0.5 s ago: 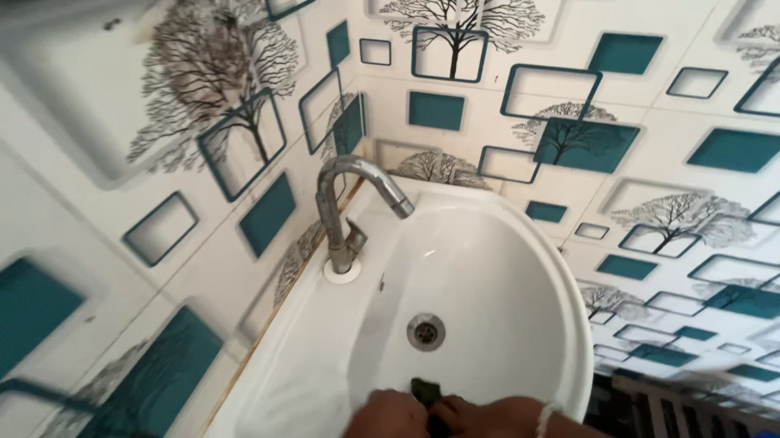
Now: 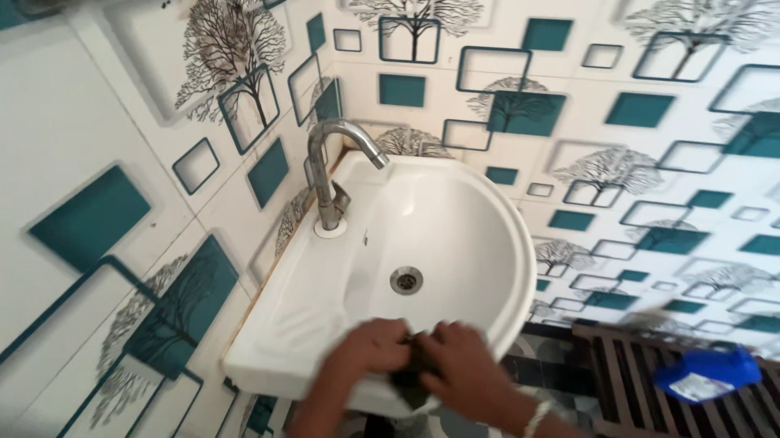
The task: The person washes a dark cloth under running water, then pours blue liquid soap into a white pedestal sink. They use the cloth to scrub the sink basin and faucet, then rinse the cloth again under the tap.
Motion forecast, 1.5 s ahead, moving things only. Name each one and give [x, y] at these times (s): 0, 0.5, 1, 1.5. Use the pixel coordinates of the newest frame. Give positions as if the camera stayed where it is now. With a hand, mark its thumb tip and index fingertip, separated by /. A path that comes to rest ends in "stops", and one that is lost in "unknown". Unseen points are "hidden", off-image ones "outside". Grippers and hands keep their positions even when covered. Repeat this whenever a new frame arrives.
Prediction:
dark green cloth: [413, 370] [406, 357] [588, 346] outside
left hand: [403, 356]/[399, 349] [395, 367]/[395, 337] [567, 347]/[562, 320] outside
right hand: [426, 379]/[421, 342] [401, 391]/[406, 356] [619, 383]/[608, 338] outside

